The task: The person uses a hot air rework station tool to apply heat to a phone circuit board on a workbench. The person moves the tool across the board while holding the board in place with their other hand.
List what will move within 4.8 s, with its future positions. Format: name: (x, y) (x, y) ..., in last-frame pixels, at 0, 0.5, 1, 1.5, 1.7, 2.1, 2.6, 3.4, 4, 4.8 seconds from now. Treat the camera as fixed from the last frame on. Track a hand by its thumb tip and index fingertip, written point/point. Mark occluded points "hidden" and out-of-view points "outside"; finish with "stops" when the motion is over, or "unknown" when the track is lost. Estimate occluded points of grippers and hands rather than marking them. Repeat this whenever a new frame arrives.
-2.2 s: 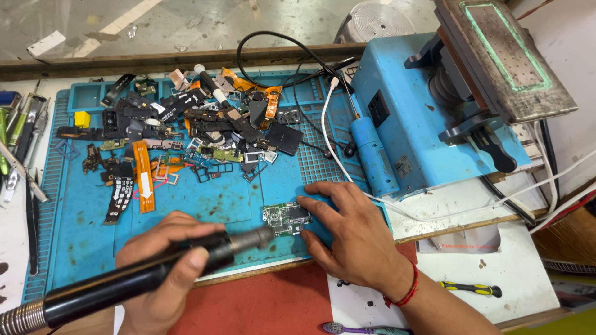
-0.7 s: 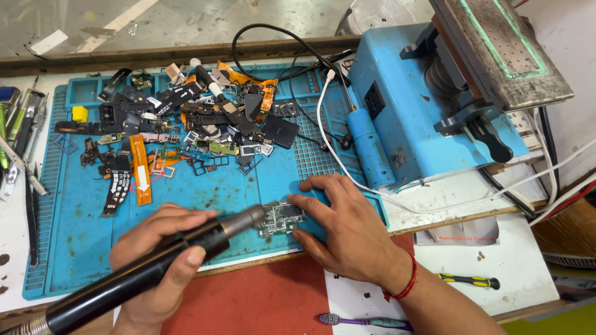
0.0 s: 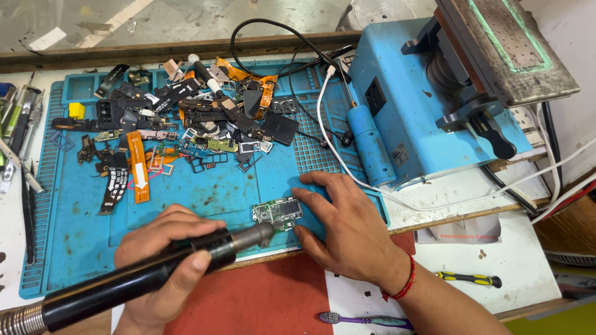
black hot air gun handpiece: (156, 272) (150, 274) (160, 272) (160, 268) (155, 255) (154, 256) (167, 251) (171, 256) (177, 261) (170, 276)
small green phone circuit board: (278, 214) (275, 213) (276, 215) (279, 214) (281, 216) (280, 219) (285, 224) (279, 220) stops
left hand: (208, 255)/(210, 226) (209, 258)/(212, 228) (219, 253)/(215, 226) (220, 242)/(214, 217) (211, 235)/(213, 212) (208, 233)/(216, 216) (210, 230)/(223, 224) (223, 237)/(224, 216) (236, 244)/(230, 220) (232, 256)/(228, 226)
right hand: (299, 231)/(296, 190) (298, 229)/(295, 193) (299, 230)/(295, 193) (300, 227)/(296, 192) (301, 229)/(297, 194) (301, 231)/(297, 197) (308, 231)/(302, 202) (305, 224)/(298, 198) stops

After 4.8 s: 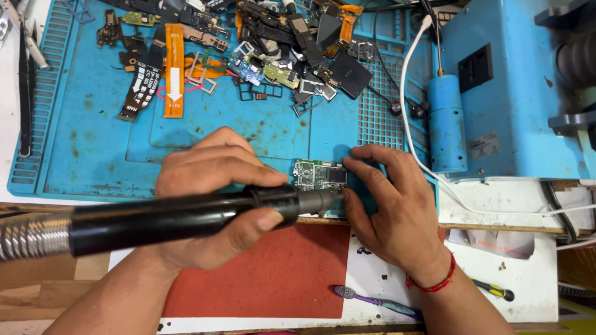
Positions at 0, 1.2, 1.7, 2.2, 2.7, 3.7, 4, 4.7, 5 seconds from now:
black hot air gun handpiece: (197, 216) (203, 183) (234, 186) (264, 188) (198, 189) (198, 211) (196, 206) (209, 207) (217, 199)
small green phone circuit board: (320, 178) (320, 174) (319, 176) (318, 177) (321, 174) (328, 174) (330, 170) (337, 175) (337, 175)
left hand: (277, 213)/(273, 173) (259, 176)/(260, 177) unknown
right hand: (348, 193)/(348, 161) (360, 192)/(356, 174) (362, 197)/(358, 180) (362, 196)/(356, 178) (349, 187)/(349, 167) (354, 185)/(356, 158) (345, 194)/(349, 154) (348, 198)/(354, 159) (347, 198)/(354, 159)

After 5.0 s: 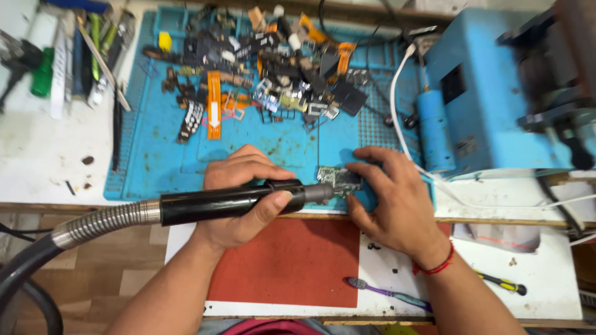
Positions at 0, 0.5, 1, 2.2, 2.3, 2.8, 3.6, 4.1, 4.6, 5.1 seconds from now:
black hot air gun handpiece: (242, 201) (240, 187) (241, 198) (238, 195) (243, 203) (240, 200) (233, 196) (234, 193) (236, 194) (240, 198)
small green phone circuit board: (340, 181) (343, 184) (342, 184) (338, 182) (339, 182) (335, 181) (328, 184) (327, 181) (325, 187) (326, 188)
left hand: (285, 191)/(284, 174) (268, 170)/(276, 165) (274, 181)/(278, 174) (282, 187)/(279, 171) (286, 198)/(284, 178) (282, 190)/(281, 173) (280, 189)/(277, 168) (283, 191)/(280, 166) (286, 195)/(283, 173) (290, 193)/(284, 172)

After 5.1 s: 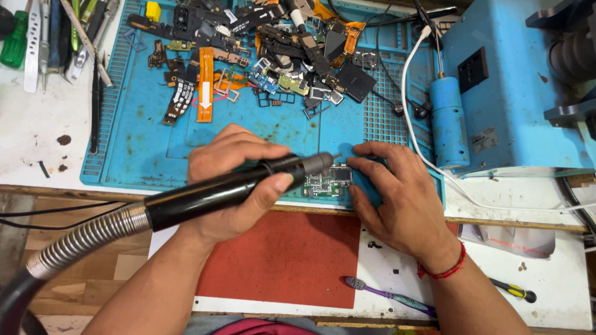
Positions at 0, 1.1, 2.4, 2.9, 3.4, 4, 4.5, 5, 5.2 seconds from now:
black hot air gun handpiece: (235, 189) (236, 191) (228, 209) (230, 213) (233, 215) (223, 200) (227, 209) (239, 205) (245, 207)
left hand: (292, 187)/(285, 162) (294, 188)/(285, 164) (284, 196)/(282, 179) (287, 193)/(280, 177) (289, 200)/(285, 182) (283, 193)/(278, 175) (287, 194)/(278, 176) (292, 191)/(284, 168) (290, 191)/(288, 170)
right hand: (353, 190)/(351, 160) (351, 190)/(350, 162) (365, 199)/(359, 178) (364, 195)/(363, 177) (362, 194)/(359, 174) (362, 193)/(357, 173) (360, 192)/(356, 173) (357, 195)/(356, 163) (349, 202)/(354, 162)

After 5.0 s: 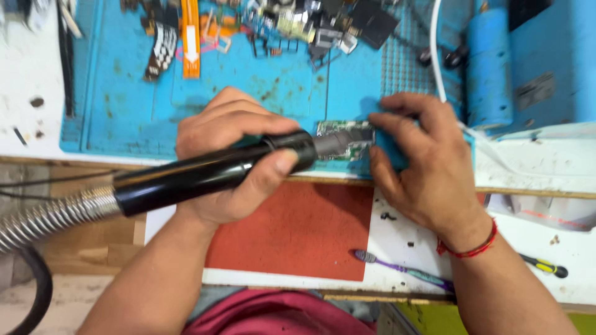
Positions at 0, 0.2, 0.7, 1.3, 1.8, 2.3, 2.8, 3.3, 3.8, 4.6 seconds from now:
black hot air gun handpiece: (228, 168) (237, 172) (216, 174) (214, 178) (215, 180) (214, 181) (219, 172) (221, 176) (238, 175) (218, 169)
small green phone circuit board: (346, 140) (351, 138) (358, 137) (357, 135) (355, 139) (353, 141) (351, 142) (349, 141) (359, 142) (356, 146)
left hand: (291, 152)/(282, 124) (289, 152)/(287, 126) (284, 152)/(277, 125) (281, 167)/(279, 132) (277, 175)/(278, 136) (282, 172)/(280, 135) (278, 161)/(271, 126) (269, 169)/(263, 132) (276, 161)/(274, 128) (273, 174)/(268, 138)
right hand: (372, 155)/(373, 118) (362, 164)/(370, 116) (366, 161)/(374, 116) (368, 161)/(372, 117) (368, 164)/(365, 117) (365, 165)/(367, 120) (363, 165)/(365, 120) (362, 164)/(365, 119) (370, 164)/(374, 119) (365, 170)/(372, 124)

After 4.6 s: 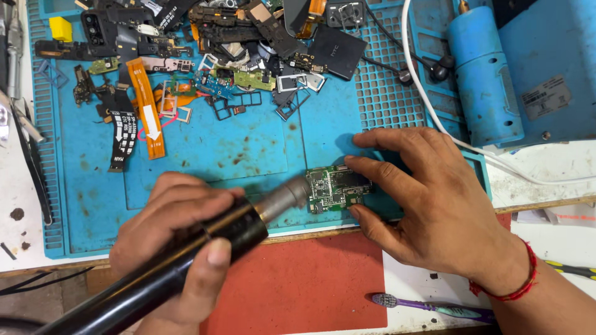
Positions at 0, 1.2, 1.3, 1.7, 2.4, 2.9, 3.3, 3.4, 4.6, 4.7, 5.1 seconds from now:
black hot air gun handpiece: (172, 270) (188, 272) (189, 288) (193, 296) (169, 279) (171, 267) (174, 274) (173, 276) (177, 274) (184, 281) (179, 286)
small green phone circuit board: (339, 189) (328, 193) (328, 193) (328, 196) (328, 180) (328, 176) (332, 172) (334, 166) (329, 170) stops
left hand: (238, 260)/(231, 211) (248, 264)/(238, 210) (249, 272)/(242, 215) (260, 272)/(249, 220) (245, 248)/(230, 209) (244, 245)/(238, 201) (232, 235)/(220, 197) (239, 247)/(229, 207) (238, 246)/(230, 209) (239, 242)/(229, 206) (241, 248)/(231, 212)
right hand: (354, 213)/(352, 162) (362, 200)/(354, 162) (362, 200)/(355, 163) (363, 200)/(356, 164) (373, 182)/(361, 160) (363, 181)/(352, 146) (365, 179)/(362, 143) (364, 177)/(363, 141) (361, 179)/(361, 144) (361, 181)/(359, 144) (363, 185)/(361, 147)

